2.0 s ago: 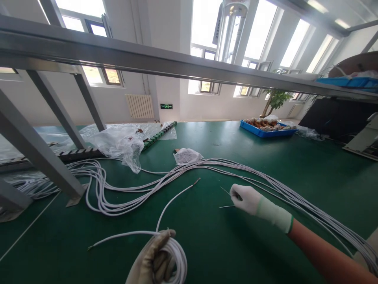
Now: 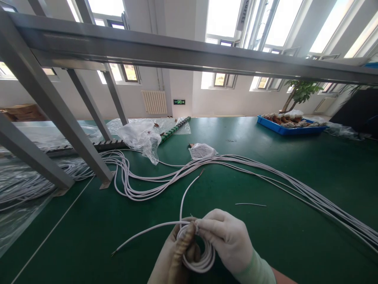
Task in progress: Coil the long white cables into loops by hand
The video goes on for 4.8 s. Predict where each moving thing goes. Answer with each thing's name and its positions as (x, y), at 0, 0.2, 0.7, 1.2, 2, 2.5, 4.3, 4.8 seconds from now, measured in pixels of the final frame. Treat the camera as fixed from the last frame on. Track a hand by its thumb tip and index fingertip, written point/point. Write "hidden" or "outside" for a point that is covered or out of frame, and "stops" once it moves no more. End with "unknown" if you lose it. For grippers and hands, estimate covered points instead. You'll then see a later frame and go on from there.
coiled white cable: (197, 248) (197, 249) (196, 251) (198, 254) (195, 251) (196, 256) (188, 253) (191, 257)
white twist tie: (196, 224) (198, 226) (205, 225) (204, 238) (205, 232) (204, 233) (200, 234) (200, 232)
left hand: (196, 226)/(195, 222) (205, 233)/(194, 221) (200, 231)/(197, 225) (198, 234)/(201, 230) (205, 228)/(204, 233) (195, 222)/(198, 228) (186, 217)/(189, 222) (196, 221)/(197, 230)
right hand: (201, 229)/(194, 225) (200, 227)/(194, 223) (208, 218)/(202, 215) (207, 242)/(203, 235) (203, 224)/(211, 239) (202, 238)/(207, 243) (206, 226)/(204, 228) (199, 233)/(211, 245)

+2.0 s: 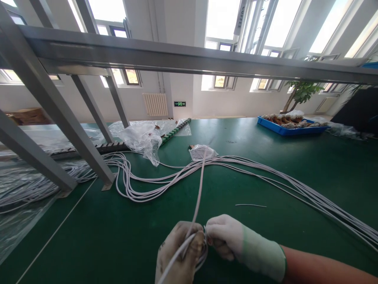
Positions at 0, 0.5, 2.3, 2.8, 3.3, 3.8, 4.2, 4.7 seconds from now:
coiled white cable: (195, 251) (196, 256) (188, 253) (191, 257) (186, 244) (191, 230) (189, 240) (190, 246)
white twist tie: (205, 233) (204, 233) (199, 234) (199, 232) (195, 227) hidden hidden hidden
left hand: (204, 228)/(204, 233) (195, 222)/(198, 228) (186, 217)/(189, 222) (195, 221)/(196, 230) (179, 222)/(184, 220) (181, 215)/(186, 213) (185, 215)/(186, 216) unknown
right hand: (203, 224)/(211, 240) (202, 238)/(207, 243) (206, 226)/(204, 228) (199, 233)/(211, 245) (197, 255)/(192, 241) (197, 230)/(192, 231) (193, 238)/(191, 224) (192, 236)/(184, 229)

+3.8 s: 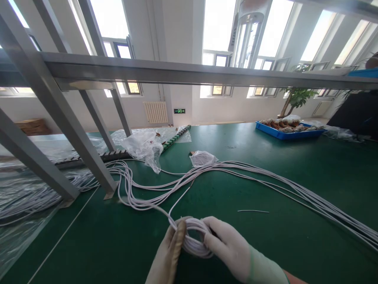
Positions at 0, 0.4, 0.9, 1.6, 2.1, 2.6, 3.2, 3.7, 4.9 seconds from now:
coiled white cable: (194, 237) (192, 248) (193, 254) (195, 258) (196, 260) (196, 261) (200, 269) (197, 264) (206, 271)
white twist tie: (253, 211) (253, 211) (253, 211) (253, 211) (244, 206) (242, 215) (199, 262) (195, 249) (199, 236)
right hand: (200, 237)/(195, 238) (196, 246)/(193, 231) (195, 243)/(187, 236) (199, 232)/(193, 248) (241, 213)/(238, 212) (250, 225)/(246, 223) (213, 252)/(207, 255) (207, 259)/(198, 227) (201, 245)/(195, 240)

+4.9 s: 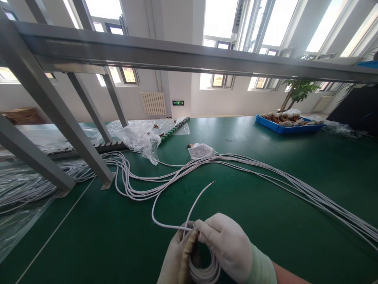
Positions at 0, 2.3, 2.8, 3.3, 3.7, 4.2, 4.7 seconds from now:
coiled white cable: (203, 257) (199, 257) (194, 254) (198, 253) (196, 258) (194, 256) (193, 255)
white twist tie: (196, 226) (208, 244) (205, 233) (206, 241) (203, 239) stops
left hand: (197, 232)/(195, 229) (195, 239)/(190, 233) (187, 219)/(193, 229) (198, 219)/(197, 237) (191, 218)/(195, 229) (190, 222)/(191, 226) (190, 216)/(193, 229)
right hand: (198, 234)/(192, 229) (207, 247)/(210, 249) (211, 214)/(212, 221) (205, 242)/(212, 249) (205, 243)/(204, 244) (206, 236)/(198, 227) (209, 224)/(209, 234)

